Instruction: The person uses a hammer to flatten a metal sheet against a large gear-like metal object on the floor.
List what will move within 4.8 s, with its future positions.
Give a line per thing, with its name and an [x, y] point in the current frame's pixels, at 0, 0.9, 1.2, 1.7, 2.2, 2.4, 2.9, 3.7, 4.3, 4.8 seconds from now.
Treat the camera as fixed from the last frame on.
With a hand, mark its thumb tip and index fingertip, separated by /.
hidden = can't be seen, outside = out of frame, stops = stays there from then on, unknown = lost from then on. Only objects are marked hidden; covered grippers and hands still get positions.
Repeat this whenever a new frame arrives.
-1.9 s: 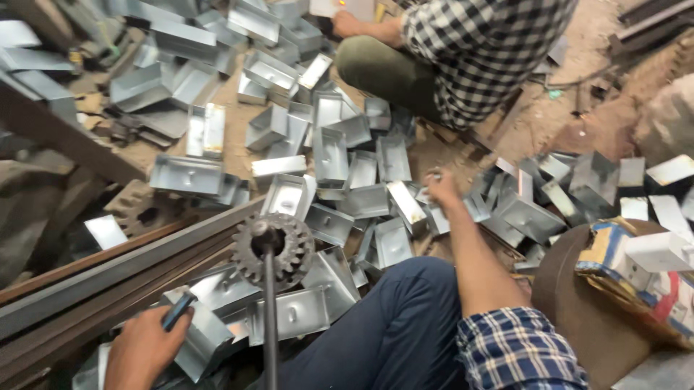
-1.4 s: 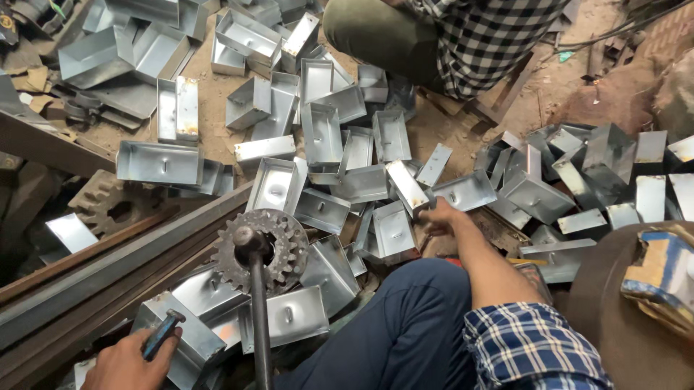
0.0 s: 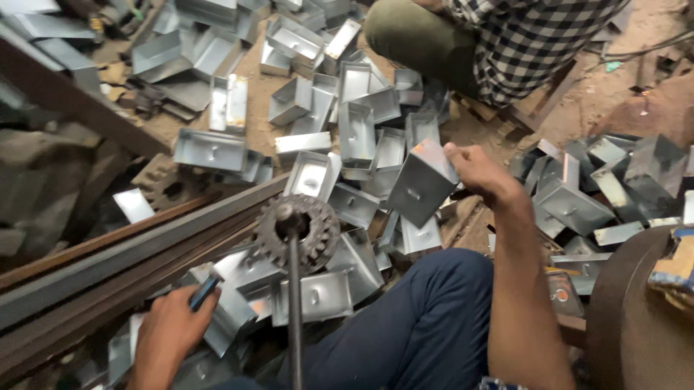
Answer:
dark steel punch: [203, 292] [83, 305] [89, 298] [124, 289] [126, 276] [126, 280] [124, 290] [124, 294] [131, 286] [132, 290]
galvanized metal box: [423, 182] [242, 246] [216, 279] [238, 264] stops
galvanized metal box: [435, 190] [435, 190] [435, 190] [435, 190] [434, 179] [430, 182] [446, 178] [384, 239] stops
left hand: [215, 294]/[204, 307] [106, 285]/[112, 303] [116, 280]/[113, 303] [152, 276]/[149, 305] [153, 273]/[144, 299] [148, 277]/[143, 293] [148, 278]/[146, 290] [153, 283]/[151, 310] [159, 276]/[157, 298] [160, 287]/[159, 301]
right hand: [447, 149]/[442, 169] [241, 264]/[241, 265] [191, 312]/[190, 297] [438, 130]/[425, 132] [435, 199]/[451, 178] [433, 204]/[454, 180] [470, 182]/[473, 174] [385, 203]/[382, 208] [396, 179]/[397, 174] [357, 186]/[357, 153]

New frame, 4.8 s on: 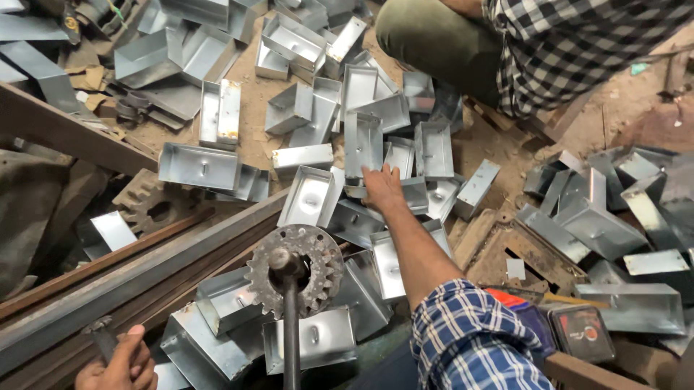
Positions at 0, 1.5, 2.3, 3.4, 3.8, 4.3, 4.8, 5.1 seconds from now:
dark steel punch: [105, 340] outside outside [137, 330] [141, 330] [140, 338] stops
galvanized metal box: [363, 146] [132, 268] [144, 341] [208, 330] stops
left hand: [139, 333]/[136, 351] outside outside [160, 322]/[166, 338] [173, 323]/[181, 331] [171, 331]/[182, 333] [171, 332]/[185, 337] [170, 333]/[184, 339]
right hand: [364, 205]/[366, 169] [21, 369]/[25, 344] outside [442, 218]/[442, 215] [442, 184]/[436, 181] [418, 245]/[416, 227] [400, 234]/[393, 220] [411, 235]/[395, 209]

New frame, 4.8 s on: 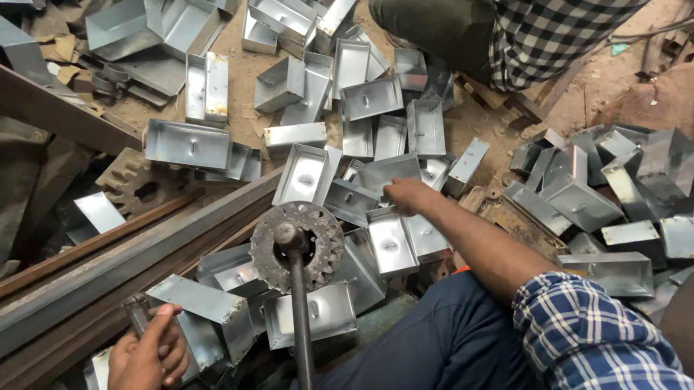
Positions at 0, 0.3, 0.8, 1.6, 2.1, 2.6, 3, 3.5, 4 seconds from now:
dark steel punch: [138, 316] [138, 318] [141, 314] [120, 334] [127, 319] [136, 308] [132, 314] [122, 314] [113, 321]
galvanized metal box: [391, 242] [391, 242] [402, 261] [369, 280] [386, 228] [402, 217] stops
galvanized metal box: [427, 236] [427, 236] [427, 236] [427, 236] [427, 236] [432, 256] [388, 253] [396, 255] [396, 255]
left hand: [167, 309]/[182, 315] [166, 311]/[181, 317] [167, 309]/[179, 315] [150, 327]/[159, 334] [156, 312]/[165, 321] [161, 305]/[173, 310] [161, 307]/[172, 317] [151, 305]/[158, 315] [143, 317]/[151, 320]
right hand: [397, 214]/[390, 201] [407, 215]/[390, 190] [401, 237]/[395, 226] [370, 253]/[352, 239] [397, 206]/[385, 202] [424, 252]/[415, 245] [407, 271]/[408, 267] [414, 182]/[409, 179] [450, 168]/[449, 171]

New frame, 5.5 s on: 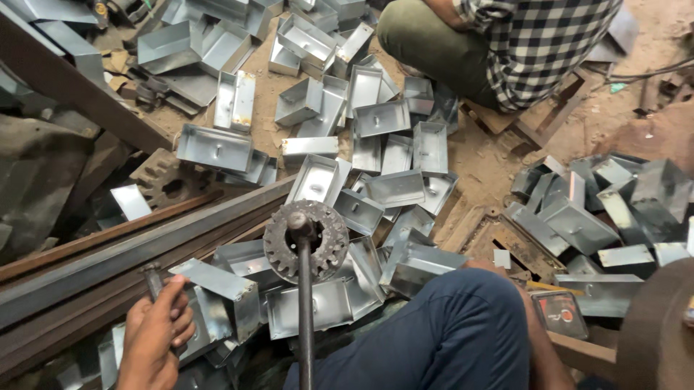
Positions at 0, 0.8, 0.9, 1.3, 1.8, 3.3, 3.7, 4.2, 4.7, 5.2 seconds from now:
dark steel punch: [154, 284] [148, 286] [146, 289] [152, 275] [153, 278] [153, 274] [154, 273] [171, 281] [166, 268] [156, 263]
galvanized metal box: [426, 270] [417, 277] [414, 277] [419, 264] [419, 261] [418, 237] [418, 237] [418, 237] [418, 237] hidden
galvanized metal box: [316, 181] [316, 181] [316, 181] [316, 181] [316, 181] [316, 181] [316, 181] [316, 181] [314, 171] [358, 206]
left hand: [179, 279]/[185, 288] [172, 288]/[177, 291] [170, 290]/[175, 294] [173, 279]/[182, 279] [177, 276]/[184, 285] [177, 272]/[185, 282] [175, 267]/[187, 278] [193, 277]/[199, 283] [189, 263]/[197, 269] [177, 257]/[186, 265]
right hand: [454, 279]/[461, 272] [406, 253]/[429, 243] [403, 252]/[432, 236] [413, 248]/[430, 232] [432, 258]/[457, 254] [372, 127]/[376, 121] [364, 191]/[354, 169] [345, 196]/[319, 186] [319, 197]/[316, 191] [369, 157]/[369, 170]

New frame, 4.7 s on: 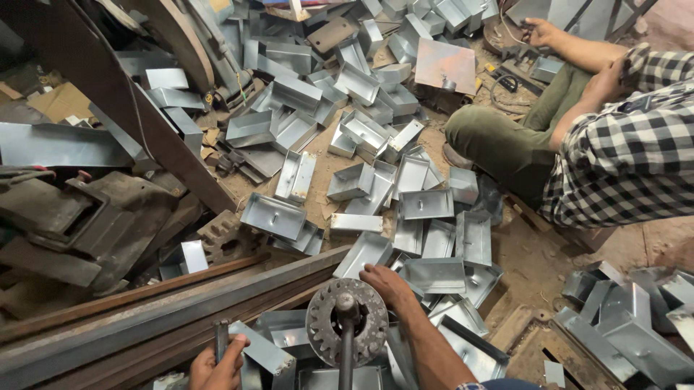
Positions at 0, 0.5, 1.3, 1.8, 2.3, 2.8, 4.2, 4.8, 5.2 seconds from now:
dark steel punch: [221, 339] [217, 335] [221, 343] [225, 341] [219, 341] [203, 351] [223, 345] [249, 367] [247, 367]
galvanized metal box: [363, 258] [403, 300] [424, 250] [410, 284] [400, 310] [390, 305] [393, 301] [391, 308] [381, 296]
left hand: [242, 338]/[247, 345] [237, 333]/[241, 341] [241, 343]/[245, 353] [244, 341]/[247, 351] [239, 340]/[236, 356] [225, 347]/[220, 362] [235, 352]/[222, 359] [258, 373]/[247, 366] [257, 369]/[246, 371]
right hand: [366, 287]/[365, 280] [420, 255]/[419, 266] [456, 249]/[448, 253] [424, 256]/[426, 262] [407, 272]/[411, 285] [397, 288]/[402, 294] [402, 301]/[395, 302] [389, 299]/[383, 299] [388, 284]/[389, 283]

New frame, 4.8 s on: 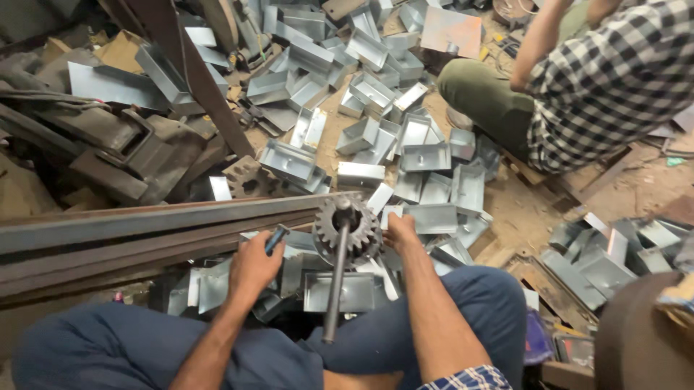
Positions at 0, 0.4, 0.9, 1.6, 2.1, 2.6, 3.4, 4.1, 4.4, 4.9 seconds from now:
dark steel punch: [275, 239] [274, 238] [277, 236] [278, 240] [351, 197] [428, 184] [443, 160] [468, 178] [462, 174] [450, 183]
galvanized metal box: [390, 224] [383, 217] [385, 211] [395, 235] stops
galvanized metal box: [358, 135] [358, 135] [358, 135] [358, 135] [358, 135] [358, 135] [376, 153] [368, 150] [246, 186] [213, 283]
left hand: [282, 242]/[273, 241] [282, 237]/[273, 242] [285, 235]/[276, 240] [290, 238]/[279, 237] [351, 203]/[352, 183] [401, 141]/[392, 138] [384, 152]/[376, 148] [338, 197]/[344, 198] [257, 245]/[253, 227] [225, 289]/[210, 275]
right hand: [389, 216]/[384, 217] [389, 205]/[390, 208] [384, 205]/[388, 205] [384, 185]/[391, 186] [378, 176]/[373, 180] [446, 179]/[441, 188] [458, 163]/[451, 172] [483, 182]/[482, 186] [479, 180]/[478, 186] [469, 180]/[464, 188]

